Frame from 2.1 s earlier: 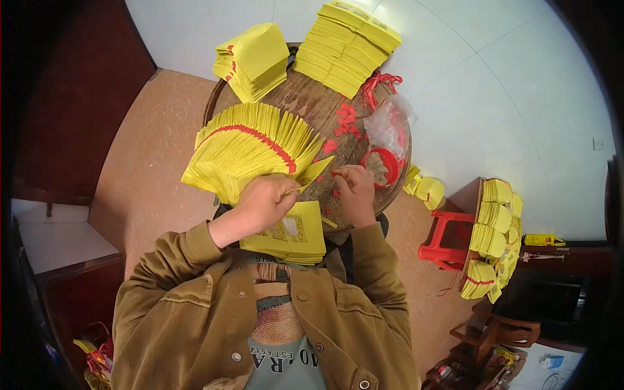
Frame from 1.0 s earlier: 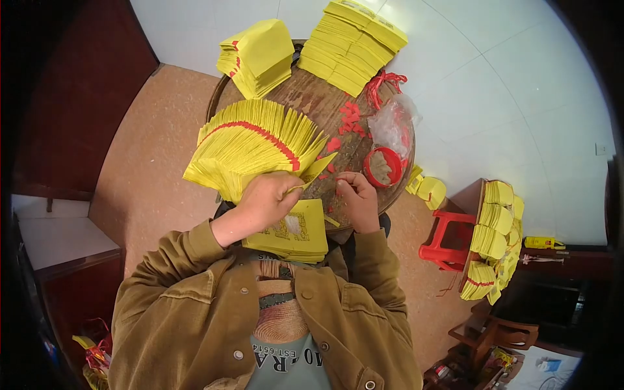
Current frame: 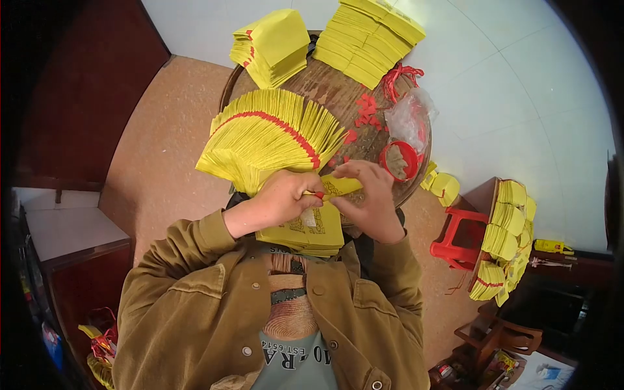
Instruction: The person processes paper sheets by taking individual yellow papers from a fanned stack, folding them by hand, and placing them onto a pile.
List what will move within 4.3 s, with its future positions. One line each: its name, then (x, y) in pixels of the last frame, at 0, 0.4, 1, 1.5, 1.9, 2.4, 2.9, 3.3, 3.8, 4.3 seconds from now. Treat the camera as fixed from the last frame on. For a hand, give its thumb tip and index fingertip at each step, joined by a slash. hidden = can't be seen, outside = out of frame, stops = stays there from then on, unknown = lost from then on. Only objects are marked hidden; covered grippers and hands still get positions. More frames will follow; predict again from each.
yellow paper sheet: (337, 185) (334, 185) (331, 183) (334, 178) (330, 169) hidden hidden hidden hidden hidden
yellow paper sheet: (310, 224) (310, 224) (310, 224) (310, 224) (310, 224) (318, 211) (315, 215) (329, 195) (335, 153) (340, 159)
small red paper piece: hidden hidden hidden hidden hidden hidden hidden hidden (352, 133) (358, 172)
left hand: (315, 204)/(317, 197) (316, 194)/(314, 189) (316, 187)/(315, 187) (314, 185)/(315, 183) (311, 232)/(322, 223) (315, 212)/(325, 194) (307, 191)/(308, 190) (311, 194)/(310, 194) (306, 188)/(314, 182) (309, 186)/(317, 180)
right hand: (333, 198)/(335, 181) (325, 198)/(332, 176) (347, 186)/(345, 177) (355, 177)/(350, 168) (356, 159)/(355, 149) (322, 233)/(324, 225) (334, 203)/(332, 194) (347, 178)/(350, 165) (355, 148)/(354, 140) (360, 173)/(361, 168)

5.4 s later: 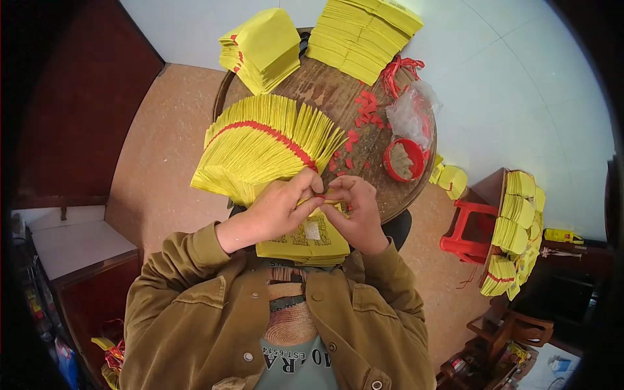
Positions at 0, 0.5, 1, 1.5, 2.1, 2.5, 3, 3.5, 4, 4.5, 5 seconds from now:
yellow paper sheet: (329, 202) (330, 201) (328, 183) hidden hidden hidden hidden hidden hidden hidden hidden
yellow paper sheet: (309, 234) (309, 234) (309, 234) (313, 228) (316, 228) (325, 214) (331, 165) (329, 167) (321, 192) (325, 195) (329, 195)
small red paper piece: hidden hidden hidden hidden hidden hidden hidden (364, 163) (322, 202) (319, 203) (321, 195)
left hand: (313, 208)/(315, 199) (314, 200)/(316, 196) (312, 259)/(333, 247) (313, 215)/(325, 200) (309, 207)/(309, 204) (312, 208)/(305, 213) (304, 189)/(298, 196) (308, 190)/(308, 189) (313, 208)/(314, 204) (316, 211)/(317, 202) (318, 200)/(317, 199)
right hand: (324, 211)/(328, 185) (344, 203)/(345, 187) (346, 183)/(344, 169) (322, 245)/(321, 236) (336, 214)/(337, 204) (346, 194)/(349, 177) (367, 164)/(366, 149) (361, 173)/(362, 165) (330, 203)/(328, 194) (328, 210)/(328, 191) (330, 206)/(336, 188)

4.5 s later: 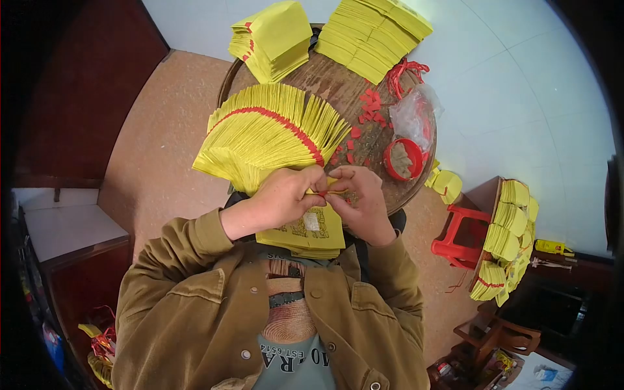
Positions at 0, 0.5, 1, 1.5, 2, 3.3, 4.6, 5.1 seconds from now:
yellow paper sheet: (330, 184) (333, 185) (339, 186) (344, 174) (341, 178) (358, 202) (349, 202) (359, 217)
small red paper piece: (322, 193) (324, 185) (326, 178) (328, 170) (329, 173) (335, 201) (326, 202) (325, 207)
left hand: (318, 201)/(320, 192) (321, 190)/(320, 188) (315, 201)/(323, 192) (316, 216)/(329, 198) (309, 219)/(312, 211) (314, 205)/(320, 201) (311, 213)/(318, 202) (314, 226)/(329, 194)
right hand: (330, 201)/(332, 182) (332, 198)/(340, 180) (351, 187)/(350, 176) (382, 173)/(389, 160) (391, 173)/(400, 164) (348, 210)/(350, 196) (331, 210)/(337, 196) (330, 214)/(337, 205)

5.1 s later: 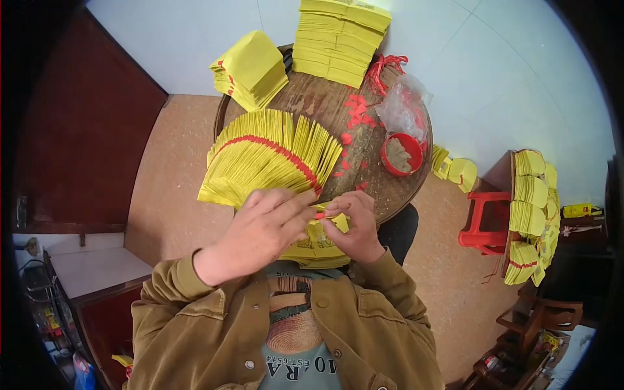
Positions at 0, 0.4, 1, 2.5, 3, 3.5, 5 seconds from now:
yellow paper sheet: (326, 214) (318, 214) (323, 210) (303, 195) hidden hidden hidden
yellow paper sheet: (316, 243) (316, 243) (316, 243) (316, 243) (302, 226) (315, 225) (301, 161)
left hand: (304, 233)/(312, 201) (291, 219)/(290, 188) (314, 221)/(315, 200) (306, 238)/(316, 226) (308, 214)/(314, 200) (310, 218)/(313, 212) (297, 195)/(301, 193)
right hand: (327, 221)/(330, 211) (326, 216)/(328, 207) (324, 219)/(325, 208) (320, 209)/(318, 193) (323, 249)/(321, 239) (332, 214)/(332, 206) (370, 175)/(369, 165)

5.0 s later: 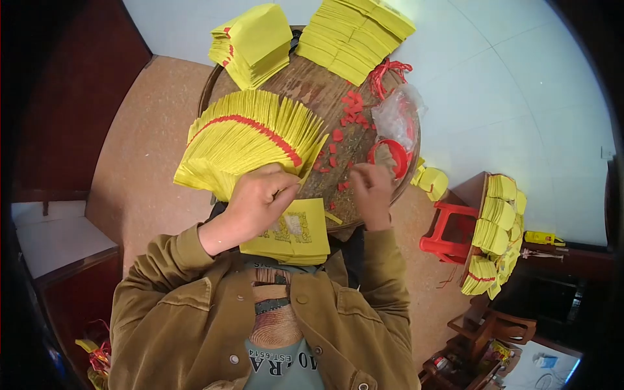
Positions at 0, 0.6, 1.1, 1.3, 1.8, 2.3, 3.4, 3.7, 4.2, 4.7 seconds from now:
yellow paper sheet: (312, 163) (318, 172) (311, 201) (317, 201) (323, 187) (323, 178) hidden hidden hidden hidden
yellow paper sheet: (294, 228) (294, 228) (294, 228) (294, 228) (294, 228) (294, 228) (305, 224) (306, 223) (317, 165) (323, 175)
small red paper piece: hidden (339, 187) (301, 208) (304, 207) hidden hidden hidden hidden hidden hidden
left hand: (290, 192)/(294, 190) (295, 198)/(298, 195) (297, 215)/(299, 211) (300, 215)/(302, 209) (300, 206)/(305, 202) (302, 247)/(317, 236) (298, 204)/(293, 199) (297, 214)/(291, 214) (291, 186)/(286, 192) (296, 193)/(300, 188)
right hand: (358, 178)/(360, 168) (342, 193)/(341, 185) (315, 207)/(317, 196) (316, 210)/(320, 194) (318, 210)/(320, 199) (330, 185)/(332, 174) (321, 217)/(322, 209) (315, 209)/(313, 197) (346, 162)/(344, 150) (344, 187)/(345, 182)

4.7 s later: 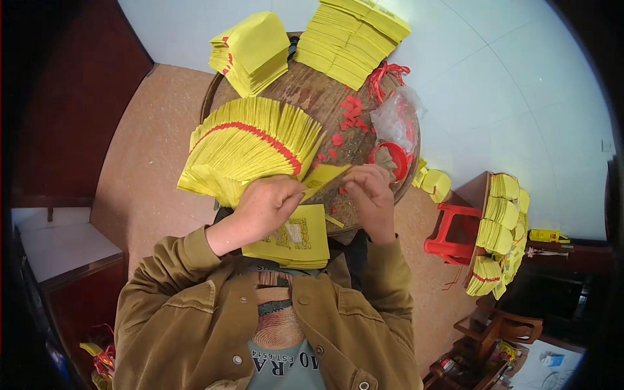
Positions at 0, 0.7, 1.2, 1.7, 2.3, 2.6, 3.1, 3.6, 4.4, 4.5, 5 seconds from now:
yellow paper sheet: (322, 178) (320, 207) (319, 207) (320, 195) hidden hidden hidden hidden hidden hidden hidden
yellow paper sheet: (294, 233) (294, 233) (294, 233) (294, 233) (294, 233) (303, 225) (309, 237) (307, 236) (311, 165) (310, 164) (303, 162)
small red paper piece: (343, 189) (306, 211) hidden hidden hidden hidden hidden hidden hidden hidden hidden
left hand: (296, 197)/(300, 192) (300, 220)/(302, 215) (305, 211)/(305, 204) (299, 209)/(304, 203) (298, 230)/(311, 210) (302, 227)/(308, 208) (301, 215)/(298, 210) (294, 217)/(293, 217) (291, 192)/(294, 190) stops
right hand: (344, 190)/(344, 185) (320, 215)/(321, 201) (312, 215)/(316, 196) (329, 210)/(327, 199) (330, 215)/(337, 196) (311, 247)/(311, 235) (323, 218)/(324, 211) (315, 212)/(314, 200) (378, 180)/(382, 173) (380, 182)/(383, 174) (338, 168)/(336, 155)

